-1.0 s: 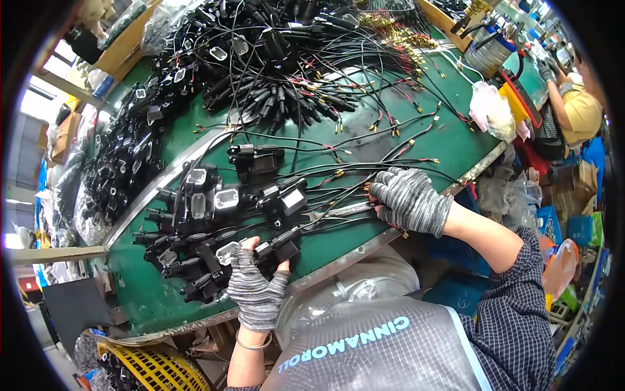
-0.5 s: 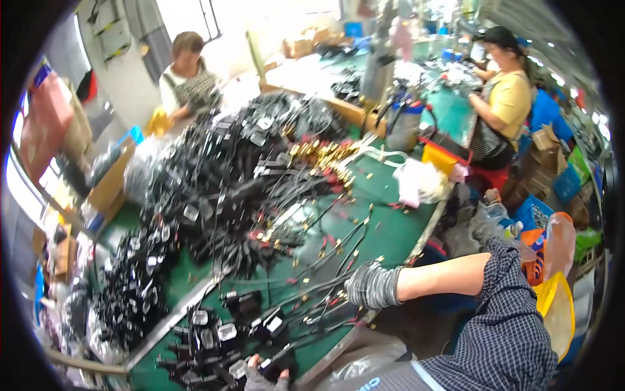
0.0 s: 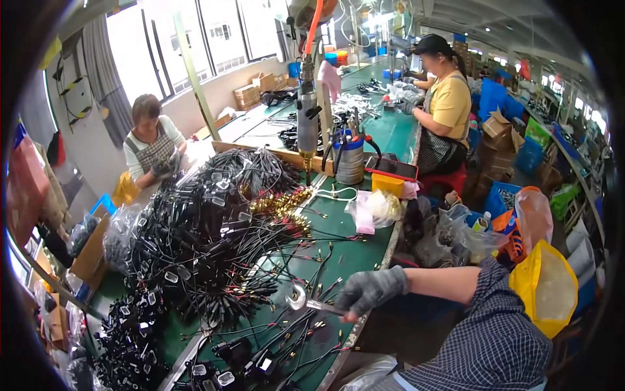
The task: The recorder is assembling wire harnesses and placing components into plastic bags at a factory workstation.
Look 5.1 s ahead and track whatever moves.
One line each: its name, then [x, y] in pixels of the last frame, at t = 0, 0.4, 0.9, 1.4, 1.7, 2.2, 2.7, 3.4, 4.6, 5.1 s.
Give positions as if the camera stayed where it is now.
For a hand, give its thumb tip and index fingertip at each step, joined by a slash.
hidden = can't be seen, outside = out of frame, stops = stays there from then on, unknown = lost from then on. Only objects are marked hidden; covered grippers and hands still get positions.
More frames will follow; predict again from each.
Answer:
silver open-end wrench: [337, 311] [270, 321] [259, 347] [250, 327] [262, 338] [261, 339] [263, 347] [251, 310] [235, 328] [239, 311]
black plastic assembly with cable: [274, 383] [272, 371] [274, 375] [280, 373] [270, 369] [269, 370] [271, 375] [272, 374] [271, 372] [267, 373]
left hand: outside/[269, 390] [278, 384]/[263, 369] [282, 384]/[261, 370] [291, 380]/[270, 367] [284, 378]/[260, 366] [281, 378]/[259, 369] [281, 379]/[257, 369] [281, 381]/[261, 372] [274, 382]/[251, 373] [279, 381]/[255, 371]
right hand: [345, 318]/[344, 319] [257, 304]/[268, 319] [249, 338]/[262, 349] [232, 304]/[252, 322] [241, 337]/[266, 350] [236, 335]/[261, 348] [242, 368]/[253, 358] [240, 323]/[248, 338] [220, 326]/[245, 347] [221, 315]/[245, 340]

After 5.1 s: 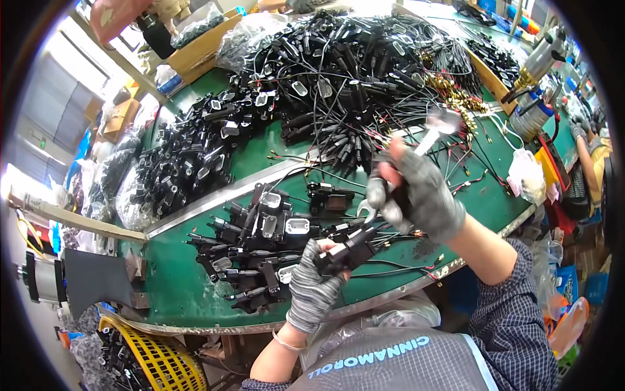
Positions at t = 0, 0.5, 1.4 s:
silver open-end wrench: [405, 168] [422, 198] [421, 200]
right hand: [379, 157]/[378, 207] [371, 149]/[367, 186] [378, 200]/[368, 221]

